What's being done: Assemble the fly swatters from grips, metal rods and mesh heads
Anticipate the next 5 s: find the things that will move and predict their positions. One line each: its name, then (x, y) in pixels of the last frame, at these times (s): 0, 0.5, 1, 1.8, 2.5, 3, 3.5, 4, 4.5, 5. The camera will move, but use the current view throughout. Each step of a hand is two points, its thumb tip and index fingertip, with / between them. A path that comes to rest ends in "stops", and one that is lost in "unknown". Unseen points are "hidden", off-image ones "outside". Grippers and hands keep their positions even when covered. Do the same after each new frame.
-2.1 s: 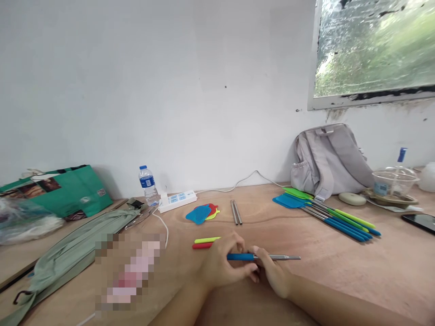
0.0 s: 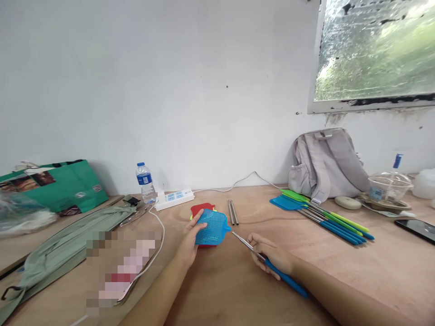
blue grip: (285, 277) (285, 277) hidden hidden (295, 243) (295, 244) (277, 233) (303, 213) (321, 218) (326, 220)
metal rod: (249, 246) (248, 246) (249, 236) (255, 237) (255, 237) (255, 237) (260, 232) (285, 206) (308, 207) (314, 210)
blue mesh head: (212, 227) (213, 229) (214, 227) (221, 229) (222, 230) (222, 231) (228, 231) (259, 191) (289, 193) (293, 196)
left hand: (206, 223)/(202, 210) (208, 224)/(205, 211) (213, 226)/(202, 210) (221, 243)/(210, 214) (221, 246)/(209, 217) (223, 247)/(217, 221) (218, 238)/(214, 225) (193, 222)/(186, 217) (187, 222)/(182, 220) (193, 229)/(194, 227)
right hand: (254, 250)/(249, 248) (253, 250)/(248, 249) (256, 239)/(247, 236) (258, 246)/(253, 243) (255, 243)/(255, 246) (256, 242)/(254, 244) (272, 236)/(265, 231) (297, 213)/(296, 206) (322, 219)/(312, 213) (325, 221)/(317, 216)

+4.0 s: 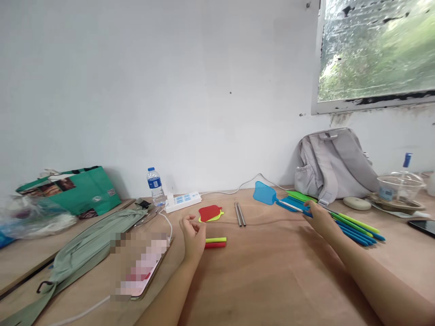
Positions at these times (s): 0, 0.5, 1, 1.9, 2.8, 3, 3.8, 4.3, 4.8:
blue grip: (309, 215) (329, 219) (334, 221) (344, 226) (344, 226) (344, 226) (344, 226) (344, 226) hidden
metal rod: (291, 207) (315, 209) (321, 211) (321, 211) (321, 211) (321, 211) (321, 211) (321, 211) hidden
blue mesh head: (265, 193) (295, 195) (299, 197) stops
red mesh head: (210, 212) (210, 212) (210, 212) (210, 212) (208, 211) (207, 209) (203, 206) (217, 230) (232, 237)
metal rod: (242, 214) (242, 214) (242, 214) (242, 214) (248, 215) (249, 213) (254, 207) (270, 202) (281, 220)
left hand: (202, 223)/(195, 219) (196, 224)/(191, 221) (202, 230)/(203, 228) (207, 249)/(215, 244) (206, 222)/(209, 217) (203, 218)/(207, 215) (191, 209)/(194, 212) (202, 220)/(209, 220) (230, 224)/(221, 225)
right hand: (304, 214)/(302, 208) (330, 220)/(319, 214) (333, 222)/(324, 217) (248, 223)/(243, 223) (251, 222)/(249, 220) (251, 217)/(250, 215) (253, 204)/(257, 206) (260, 207)/(265, 208) (269, 220)/(273, 222)

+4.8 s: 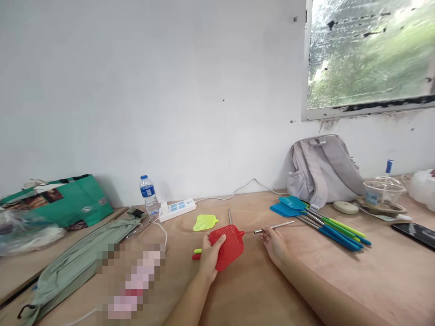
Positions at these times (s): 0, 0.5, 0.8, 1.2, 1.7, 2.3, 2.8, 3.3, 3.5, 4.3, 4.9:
red mesh head: (226, 246) (226, 248) (226, 248) (226, 250) (226, 249) (224, 248) (226, 249) (225, 243) (227, 246) (218, 240) (219, 244)
metal rod: (275, 226) (266, 230) (265, 226) (265, 227) (265, 226) (267, 228) (267, 227) (267, 227) (256, 226) (254, 233) (257, 236)
right hand: (263, 227)/(267, 229) (257, 231)/(259, 231) (256, 230)/(258, 230) (256, 230)/(257, 231) (256, 230)/(258, 230) (256, 230)/(260, 234) (258, 227)/(260, 232) (259, 229)/(262, 233) (258, 239)/(258, 236) (261, 238)/(254, 234) (261, 241)/(257, 238)

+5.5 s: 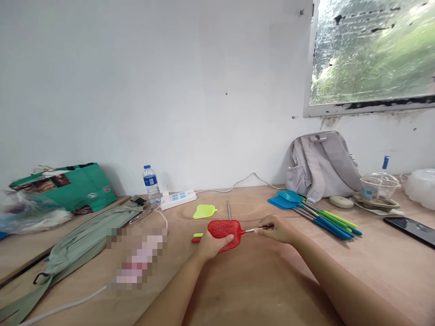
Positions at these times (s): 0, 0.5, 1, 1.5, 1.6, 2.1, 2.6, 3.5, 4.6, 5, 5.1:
red mesh head: (225, 234) (219, 227) (260, 178) (308, 199) (298, 199) (271, 206) (277, 208) (282, 214) (284, 213) (282, 215) (281, 216)
metal rod: (260, 228) (254, 231) (269, 217) (264, 221) (260, 224) (245, 236) (244, 232) (244, 232) (256, 227) stops
red grip: (196, 240) (196, 240) (196, 240) (212, 240) (212, 241) (210, 244) (220, 247) (219, 243) (235, 237) stops
left hand: (232, 236)/(229, 230) (208, 214)/(211, 215) (208, 240)/(213, 241) (206, 246)/(212, 242) (206, 247)/(212, 242) (201, 249)/(206, 246) (213, 254)/(214, 251) (216, 250)/(215, 247) (238, 240)/(238, 238) (239, 240)/(241, 239) (240, 241)/(242, 240)
right hand: (256, 232)/(258, 236) (250, 236)/(256, 241) (263, 210)/(268, 219) (269, 206)/(264, 218) (260, 212)/(256, 218) (244, 226)/(250, 227) (246, 226)/(252, 225) (249, 221)/(253, 225) (256, 220)/(254, 228) unknown

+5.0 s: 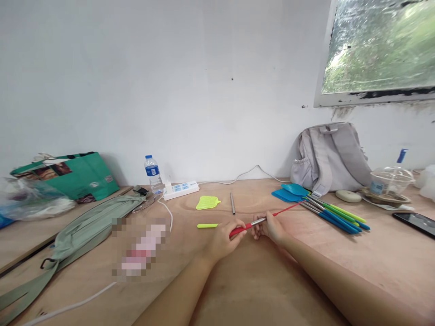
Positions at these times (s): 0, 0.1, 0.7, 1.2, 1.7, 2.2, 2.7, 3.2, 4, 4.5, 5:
red mesh head: (289, 208) (288, 209) (290, 207) (297, 213) (304, 222) (296, 191) (274, 188) (278, 195) stops
metal rod: (260, 220) (259, 221) (262, 224) (264, 228) (265, 227) (268, 216) (290, 200) (301, 207) stops
red grip: (239, 230) (240, 230) (245, 235) (249, 234) (241, 231) (248, 232) (304, 209) (327, 223) stops
lime green grip: (208, 225) (208, 225) (208, 225) (208, 225) (208, 225) (208, 225) (208, 225) (208, 225) (217, 222) (227, 229) (228, 224)
metal rod: (232, 204) (232, 204) (232, 204) (232, 204) (232, 204) (232, 204) (232, 204) (232, 204) (251, 215) (260, 230) (253, 225)
left hand: (243, 232)/(246, 231) (244, 233)/(247, 231) (246, 238)/(250, 238) (248, 241)/(252, 238) (244, 236)/(243, 227) (251, 241)/(253, 227) (218, 219)/(220, 214) (213, 225)/(215, 224) (217, 225)/(220, 223) (226, 232)/(233, 231) (232, 227)/(236, 224)

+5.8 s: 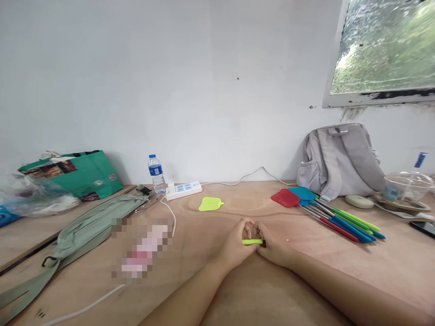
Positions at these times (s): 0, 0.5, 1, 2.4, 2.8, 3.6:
lime green grip: (252, 242) (251, 240) (253, 240) (289, 216) (293, 216) (300, 220)
metal rod: (266, 242) (267, 240) (271, 235) (257, 225) stops
lime green mesh head: (211, 204) (211, 204) (211, 204) (232, 226) (231, 223) (231, 221)
left hand: (255, 247)/(255, 228) (255, 246)/(254, 230) (213, 221)/(214, 208) (236, 240)/(229, 224) (234, 233)/(228, 223) (233, 228)/(226, 222)
right hand: (259, 247)/(255, 238) (259, 247)/(254, 241) (262, 242)/(261, 237) (265, 216)/(266, 222) stops

